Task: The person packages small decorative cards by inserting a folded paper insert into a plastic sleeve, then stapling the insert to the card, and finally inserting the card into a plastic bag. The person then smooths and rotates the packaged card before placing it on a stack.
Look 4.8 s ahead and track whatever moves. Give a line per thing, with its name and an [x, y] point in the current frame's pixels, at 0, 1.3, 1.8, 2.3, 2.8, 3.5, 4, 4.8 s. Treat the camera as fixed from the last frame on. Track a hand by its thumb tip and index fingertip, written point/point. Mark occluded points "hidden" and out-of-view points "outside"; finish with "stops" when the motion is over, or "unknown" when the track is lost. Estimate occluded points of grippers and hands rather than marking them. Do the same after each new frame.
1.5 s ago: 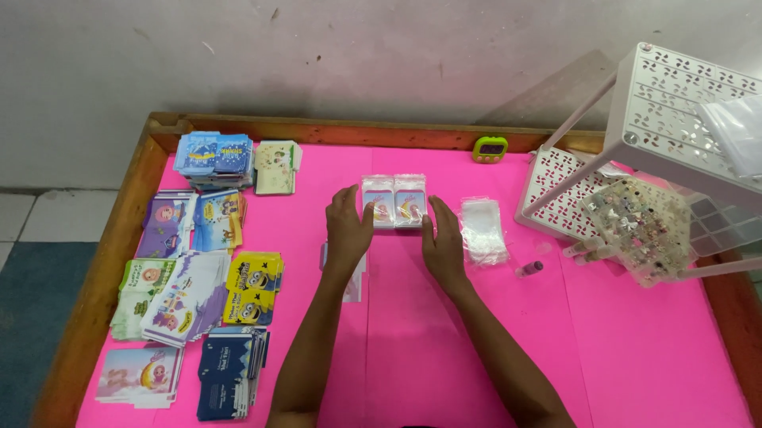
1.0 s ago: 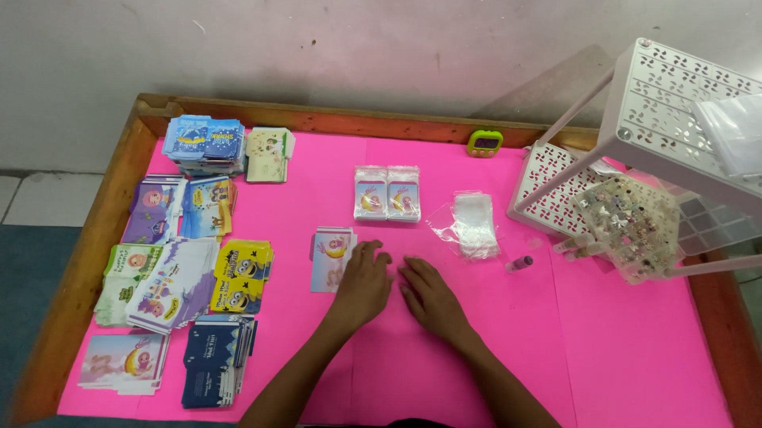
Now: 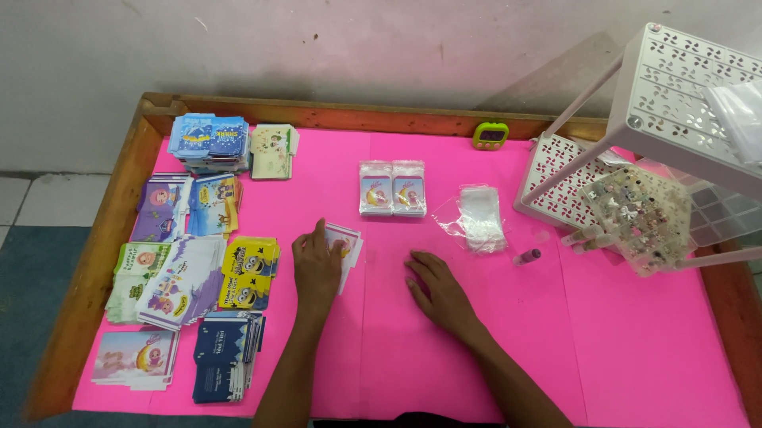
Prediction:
die-cut paper envelope card with moon print and white back: [335, 257] [394, 261] [403, 261] [411, 263] stops
small purple glue stick: [526, 257] [526, 257] [522, 257] [497, 261] [455, 299] [446, 298] [444, 283] [434, 263]
left hand: [342, 243]/[322, 221] [397, 263]/[393, 241] [393, 278]/[404, 256] [422, 291]/[412, 260] [414, 283]/[416, 263] [413, 281]/[418, 269] stops
right hand: [408, 282]/[407, 264] [419, 279]/[408, 274] [503, 257]/[539, 254] [485, 259]/[501, 252] [443, 295]/[450, 287] [440, 293]/[445, 290] [436, 280]/[441, 275] [425, 260]/[431, 254]

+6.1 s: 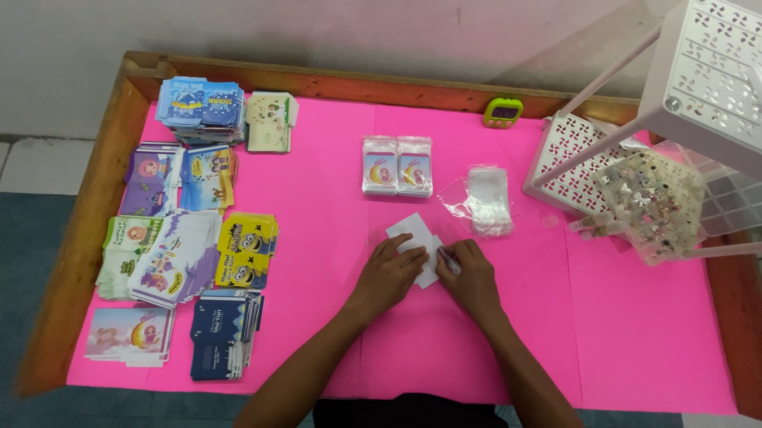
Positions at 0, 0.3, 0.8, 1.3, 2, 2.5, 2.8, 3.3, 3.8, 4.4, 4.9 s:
small purple glue stick: [449, 260] [439, 250] [441, 245] [434, 290] [450, 259] [453, 263] [441, 243] [440, 283] [447, 286] [440, 246] [443, 245]
right hand: [440, 259]/[446, 253] [431, 247]/[437, 243] [432, 243]/[438, 237] [423, 292]/[429, 284] [441, 256]/[448, 251] [443, 262]/[450, 256] [432, 241]/[437, 236] [435, 281]/[437, 275] [438, 281]/[444, 278] [432, 243]/[438, 239] [432, 244]/[439, 238]

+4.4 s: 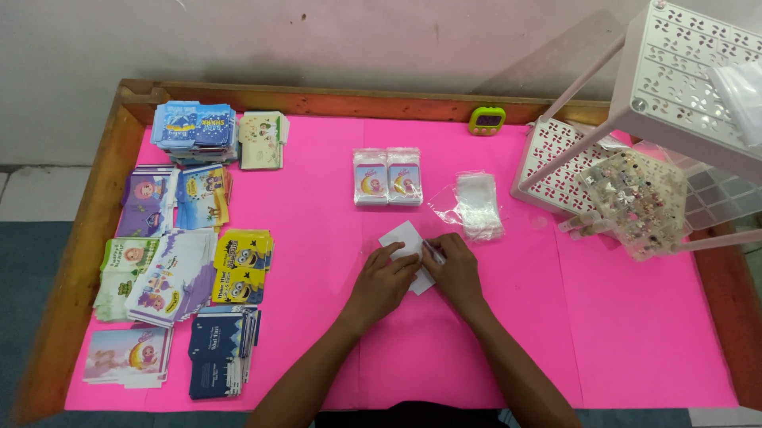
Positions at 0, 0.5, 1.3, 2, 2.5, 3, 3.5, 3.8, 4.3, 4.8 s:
small purple glue stick: [433, 253] [436, 252] [436, 294] [441, 264] [447, 278] [448, 280] [439, 250] [479, 253] [507, 250] [503, 251]
left hand: [414, 272]/[421, 263] [414, 272]/[420, 263] [412, 272]/[417, 265] [415, 273]/[420, 265] [414, 273]/[419, 265] [416, 274]/[414, 255] [415, 274]/[415, 256] [407, 280]/[417, 267] [420, 306]/[420, 271] [413, 285]/[418, 273]
right hand: [426, 250]/[431, 246] [426, 252]/[432, 246] [425, 296]/[431, 287] [430, 263]/[438, 258] [439, 277]/[445, 271] [436, 280]/[445, 274] [429, 250]/[433, 238] [471, 253]/[476, 239] [492, 250]/[518, 240] [483, 274]/[495, 268]

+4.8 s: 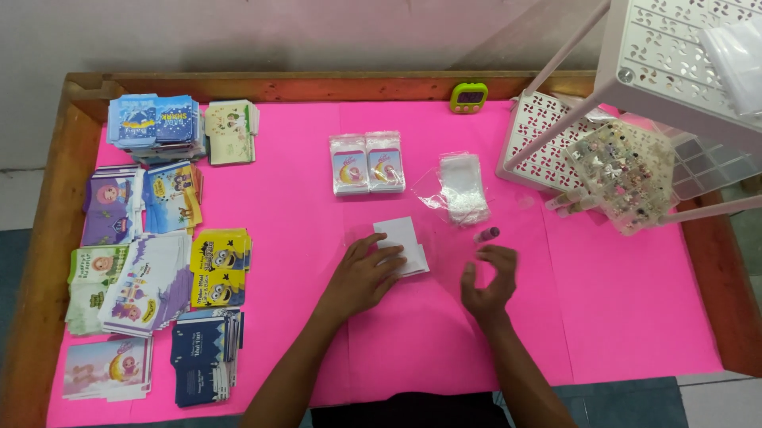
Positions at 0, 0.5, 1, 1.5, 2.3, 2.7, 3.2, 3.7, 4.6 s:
left hand: [397, 276]/[402, 263] [400, 276]/[400, 271] [397, 278]/[401, 275] [396, 281]/[401, 277] [397, 282]/[402, 279] [397, 283]/[402, 280] [397, 281]/[402, 276] [390, 283]/[401, 278] [381, 283]/[400, 276]
right hand: [468, 260]/[480, 254] [416, 270]/[424, 271] [414, 270]/[424, 272] [414, 271]/[425, 273] [414, 271]/[426, 273] [413, 271]/[426, 272] [414, 271]/[425, 272] [415, 271]/[426, 266] [404, 283]/[413, 301]

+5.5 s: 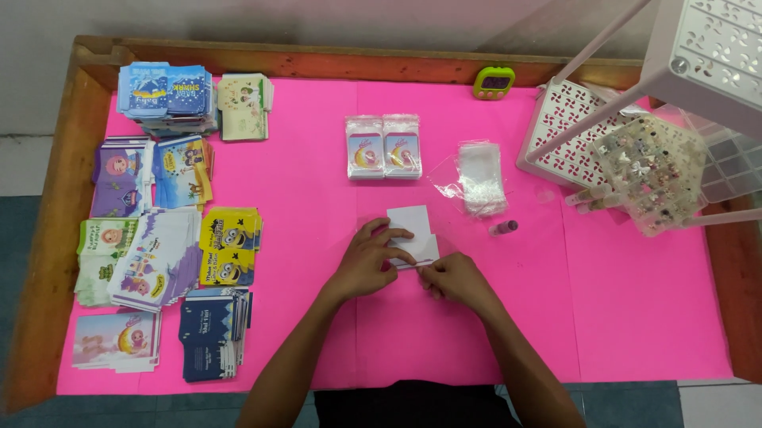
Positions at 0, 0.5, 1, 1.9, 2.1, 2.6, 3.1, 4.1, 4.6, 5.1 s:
die-cut paper envelope card with moon print and white back: [411, 238] [411, 237] [411, 237] [400, 235] [398, 243] [392, 254] stops
left hand: [390, 271]/[410, 265] [390, 272]/[410, 266] [392, 268]/[410, 262] [400, 244]/[403, 233] [402, 246]/[400, 238] [404, 239]/[404, 227] [398, 238]/[405, 236] [407, 250]/[397, 238] stops
right hand: [423, 272]/[427, 289] [439, 272]/[444, 289] [421, 270]/[428, 287] [427, 246]/[436, 229] [422, 247]/[427, 214] [417, 259]/[417, 229] [434, 247]/[418, 239] [423, 232]/[418, 223] [398, 233]/[408, 240] [420, 235]/[429, 244]

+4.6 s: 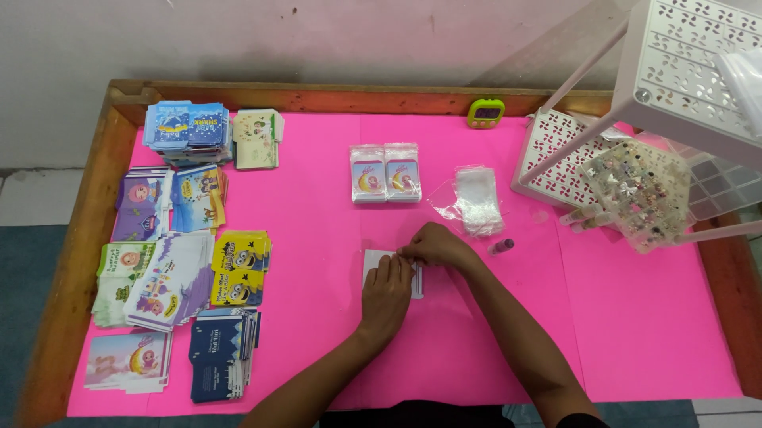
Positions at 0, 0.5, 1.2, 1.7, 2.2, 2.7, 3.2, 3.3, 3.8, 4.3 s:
die-cut paper envelope card with moon print and white back: [393, 273] [393, 272] [394, 272] [394, 274] [393, 276] [402, 278] [406, 286] [410, 282] [413, 287] [409, 302]
left hand: [414, 267]/[401, 258] [414, 268]/[405, 255] [414, 269]/[406, 252] [416, 270]/[407, 252] [409, 266]/[406, 253] [404, 253]/[400, 252] [405, 256]/[405, 258] [405, 257]/[406, 259] [408, 263]/[409, 259] [404, 268]/[401, 269]
right hand: [403, 255]/[413, 262] [425, 256]/[434, 265] [413, 254]/[421, 262] [434, 258]/[440, 267] [422, 270]/[425, 257] [412, 260]/[414, 252] [416, 246]/[412, 252] [422, 242]/[419, 249] [423, 248]/[421, 254] [409, 262]/[406, 267]

